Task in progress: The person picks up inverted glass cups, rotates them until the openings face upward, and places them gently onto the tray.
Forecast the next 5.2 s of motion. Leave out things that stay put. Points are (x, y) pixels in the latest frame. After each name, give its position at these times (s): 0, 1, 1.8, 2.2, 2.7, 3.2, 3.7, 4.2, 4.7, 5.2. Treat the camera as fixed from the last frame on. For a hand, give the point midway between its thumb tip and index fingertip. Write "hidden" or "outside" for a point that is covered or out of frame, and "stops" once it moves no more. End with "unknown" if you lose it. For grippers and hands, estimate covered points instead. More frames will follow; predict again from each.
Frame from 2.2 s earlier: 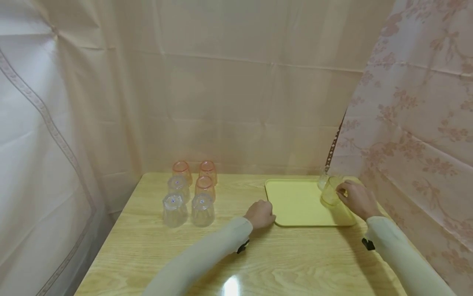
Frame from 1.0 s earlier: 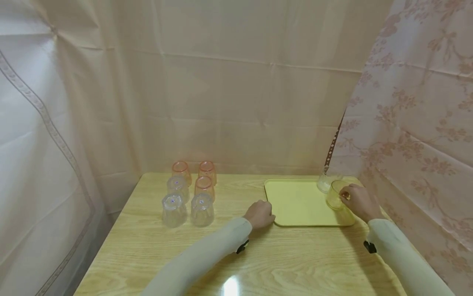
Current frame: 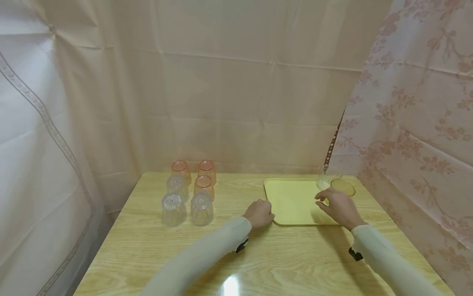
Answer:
left hand: (270, 216) (270, 217) (269, 217) (268, 217) (260, 209) (233, 200) (211, 199) (205, 203) stops
right hand: (317, 201) (288, 225) (283, 228) (282, 225) stops

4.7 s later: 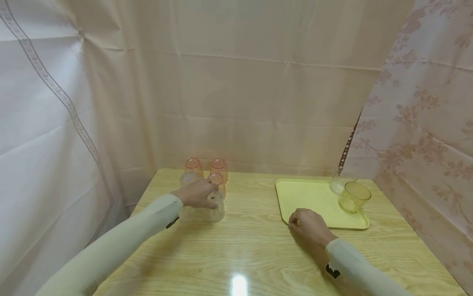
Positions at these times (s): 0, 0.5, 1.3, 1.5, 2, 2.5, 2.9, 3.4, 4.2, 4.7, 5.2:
clear glass cup: (215, 207) (215, 207) (222, 207) (225, 205) (234, 203) (240, 201) (247, 203) (253, 205) (257, 206) (258, 205) (260, 204)
left hand: (218, 200) (218, 201) (223, 197) (224, 197) (230, 197) (238, 195) (242, 197) (246, 198) (250, 200) stops
right hand: (290, 226) (290, 226) (290, 226) (290, 226) (291, 226) (290, 226) (283, 219) (277, 210) (274, 211) (274, 210) (274, 206)

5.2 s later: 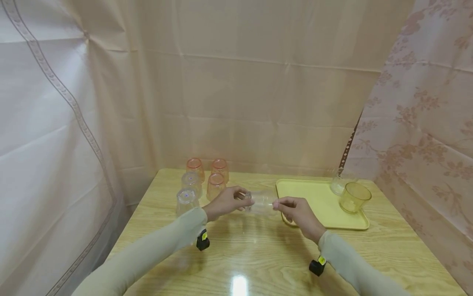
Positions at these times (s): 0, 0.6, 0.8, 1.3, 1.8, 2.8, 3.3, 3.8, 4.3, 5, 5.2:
clear glass cup: (260, 203) (267, 200) (273, 196) (292, 192) (308, 190) (323, 190) (326, 189) stops
left hand: (253, 198) (252, 199) (250, 200) (251, 203) (260, 210) (273, 215) (275, 216) (276, 216) (280, 217) stops
right hand: (274, 205) (280, 203) (285, 200) (302, 195) (317, 194) (330, 192) stops

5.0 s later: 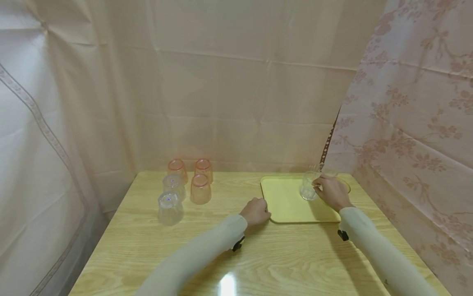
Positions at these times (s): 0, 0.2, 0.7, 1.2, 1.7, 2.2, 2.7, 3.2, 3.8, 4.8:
left hand: (266, 215) (265, 215) (266, 215) (266, 216) (263, 214) (258, 211) (248, 204) (235, 198) (218, 190) (183, 188)
right hand: (315, 187) (315, 187) (315, 187) (315, 186) (311, 187) (294, 196) (281, 206) (273, 216) (272, 221) (273, 221)

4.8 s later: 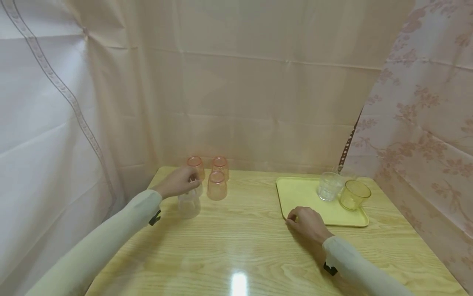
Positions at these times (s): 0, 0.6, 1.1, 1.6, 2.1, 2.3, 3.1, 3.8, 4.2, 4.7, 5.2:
clear glass cup: (188, 203) (188, 203) (189, 202) (190, 202) (192, 203) (196, 204) (210, 205) (223, 205) (232, 204) (242, 205) (249, 204)
left hand: (200, 183) (194, 192) (193, 194) (193, 195) (194, 193) (197, 194) (207, 195) (218, 195) (225, 196) (233, 197) (240, 196)

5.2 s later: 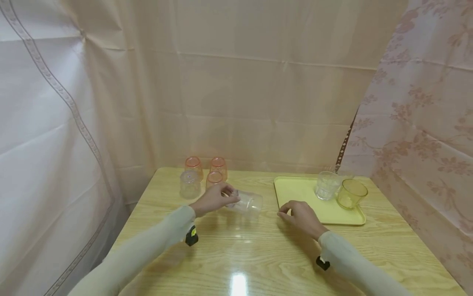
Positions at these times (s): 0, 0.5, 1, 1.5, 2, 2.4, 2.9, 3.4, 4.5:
clear glass cup: (246, 202) (254, 203) (256, 203) (260, 200) (267, 199) (282, 194) (296, 193) (310, 193) (327, 201)
left hand: (238, 196) (245, 196) (246, 198) (250, 196) (252, 197) (252, 202) (257, 208) (265, 211) (278, 218)
right hand: (279, 214) (269, 205) (268, 204) (272, 201) (280, 199) (291, 196) (303, 194) (315, 195) (332, 201)

